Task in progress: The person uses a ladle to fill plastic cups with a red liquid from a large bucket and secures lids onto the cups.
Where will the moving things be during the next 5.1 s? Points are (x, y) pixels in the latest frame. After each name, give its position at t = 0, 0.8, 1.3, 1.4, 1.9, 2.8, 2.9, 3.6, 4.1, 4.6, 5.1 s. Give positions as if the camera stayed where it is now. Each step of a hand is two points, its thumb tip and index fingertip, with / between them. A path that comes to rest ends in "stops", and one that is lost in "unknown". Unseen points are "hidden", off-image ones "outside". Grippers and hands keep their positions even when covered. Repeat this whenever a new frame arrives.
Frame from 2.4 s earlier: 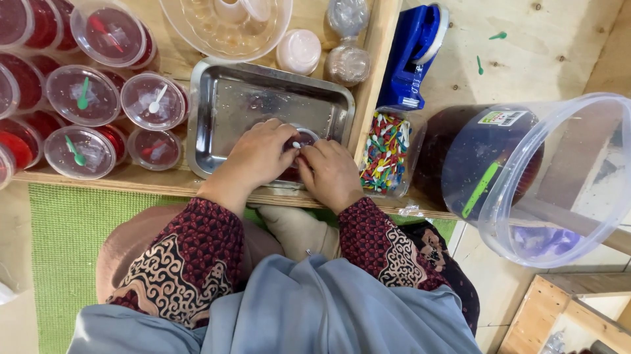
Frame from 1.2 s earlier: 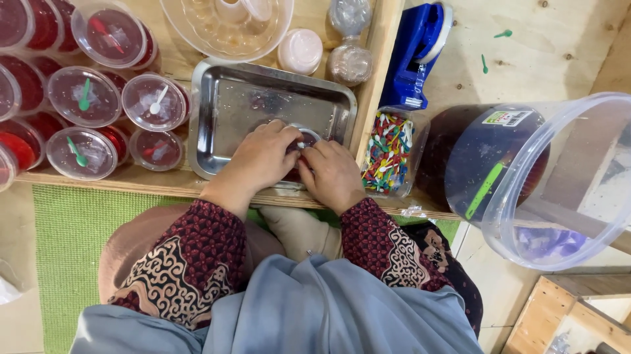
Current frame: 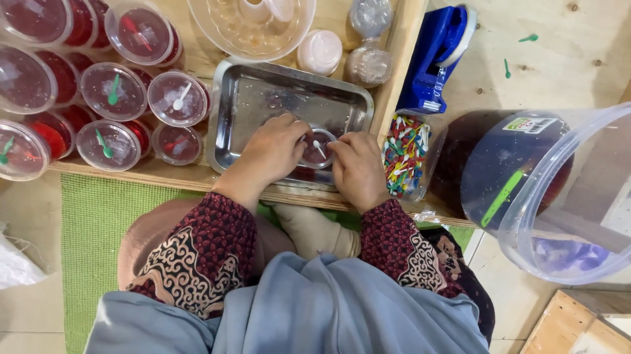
tiny white plastic spoon: (319, 148) (316, 145) (311, 145) stops
strip of clear tape: hidden hidden hidden hidden hidden (428, 88) (427, 90) (433, 109) (426, 118) (415, 122) (415, 118)
right hand: (336, 151)/(328, 146) (328, 152)/(320, 143) (328, 156)/(317, 145) (328, 156)/(317, 144) (414, 116)/(416, 108) (426, 100)/(429, 95) (425, 100)/(428, 96) (435, 113)/(435, 116) (427, 119)/(428, 120) (418, 121)/(419, 121) (418, 117)/(417, 119)

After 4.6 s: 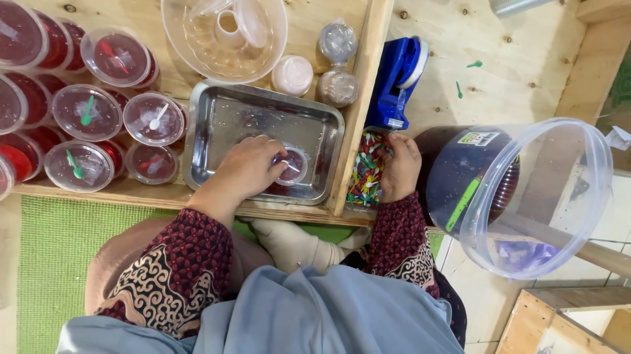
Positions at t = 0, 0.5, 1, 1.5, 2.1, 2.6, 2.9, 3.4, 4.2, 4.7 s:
strip of clear tape: (388, 135) (389, 131) (371, 136) (349, 142) (308, 152) (306, 152) (303, 153) (303, 152) (302, 160) (297, 161)
right hand: (392, 134)/(392, 134) (391, 130)/(391, 132) (387, 133)/(386, 133) (350, 142)/(350, 139) (314, 155)/(315, 152) (311, 154)/(312, 152) (310, 154)/(310, 152) (308, 153)/(310, 151) (307, 160)/(308, 158) (302, 164)/(301, 162)

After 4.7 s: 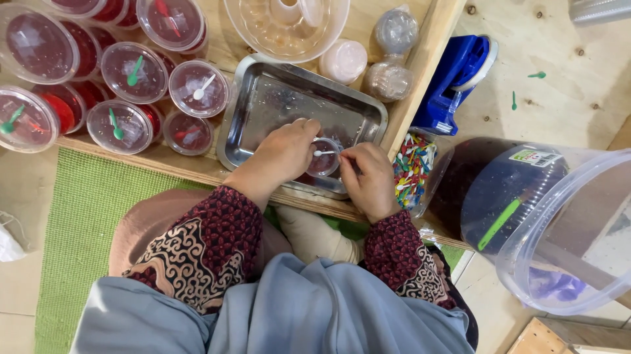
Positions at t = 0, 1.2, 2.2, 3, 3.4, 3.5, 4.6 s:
left hand: (317, 153)/(316, 143) (323, 153)/(318, 135) (322, 154)/(318, 135) (324, 155)/(320, 134) (325, 157)/(322, 134) (325, 156)/(322, 133) (323, 151)/(319, 127)

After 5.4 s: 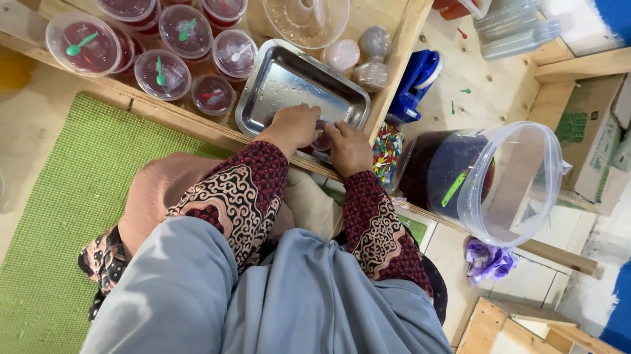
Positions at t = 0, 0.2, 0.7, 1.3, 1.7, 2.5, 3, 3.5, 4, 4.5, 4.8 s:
small lidded cup of red liquid: (321, 138) (321, 136) (320, 131) (325, 134) (333, 138) (234, 124) (153, 59) (133, 51) (157, 66) stops
tiny white plastic spoon: hidden (324, 129) hidden hidden hidden (231, 120) (154, 55) (133, 48) (157, 63) stops
left hand: (316, 130)/(315, 112) (314, 129)/(315, 111) (313, 135)/(315, 112) (316, 135)/(322, 118) (324, 145)/(330, 126) (218, 168)/(204, 132) (143, 100)/(109, 76) (130, 94)/(94, 70) (163, 105)/(125, 82) (210, 131)/(203, 116) (239, 145)/(238, 131)
right hand: (333, 134)/(326, 126) (333, 135)/(327, 130) (334, 130)/(328, 117) (334, 133)/(332, 123) (345, 141)/(350, 133) (252, 115)/(256, 107) (163, 60)/(169, 52) (176, 80)/(171, 65) (270, 141)/(268, 132) (307, 165)/(307, 156) (295, 169)/(298, 160)

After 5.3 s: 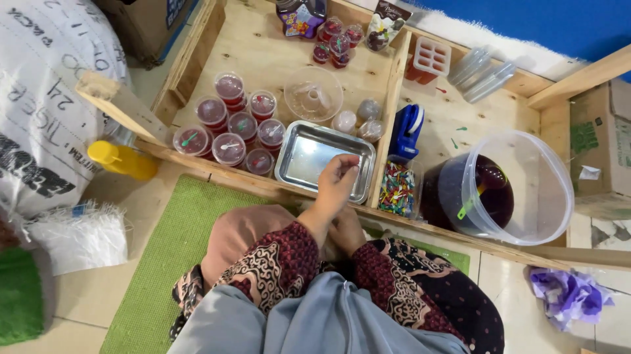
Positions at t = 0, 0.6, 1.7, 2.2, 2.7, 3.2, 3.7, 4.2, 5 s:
empty clear plastic cup: hidden (379, 124) (391, 177) (373, 184) (368, 183) (378, 190) stops
green plastic ladle: (470, 203) (470, 203) (470, 203) (470, 203) (470, 203) (496, 209) (502, 214) (498, 227) (504, 231)
left hand: (356, 168)/(358, 159) (349, 144)/(350, 135) (379, 188)/(374, 155) (378, 198)/(375, 169) (374, 194)/(370, 166) (384, 208)/(386, 176) stops
right hand: (326, 218)/(325, 213) (360, 134)/(363, 123) (394, 184)/(407, 174) (391, 202)/(401, 190) (497, 213)/(504, 225) (485, 226)/(489, 233) (505, 237)/(510, 236) (500, 234)/(503, 236) (515, 240)/(517, 243)

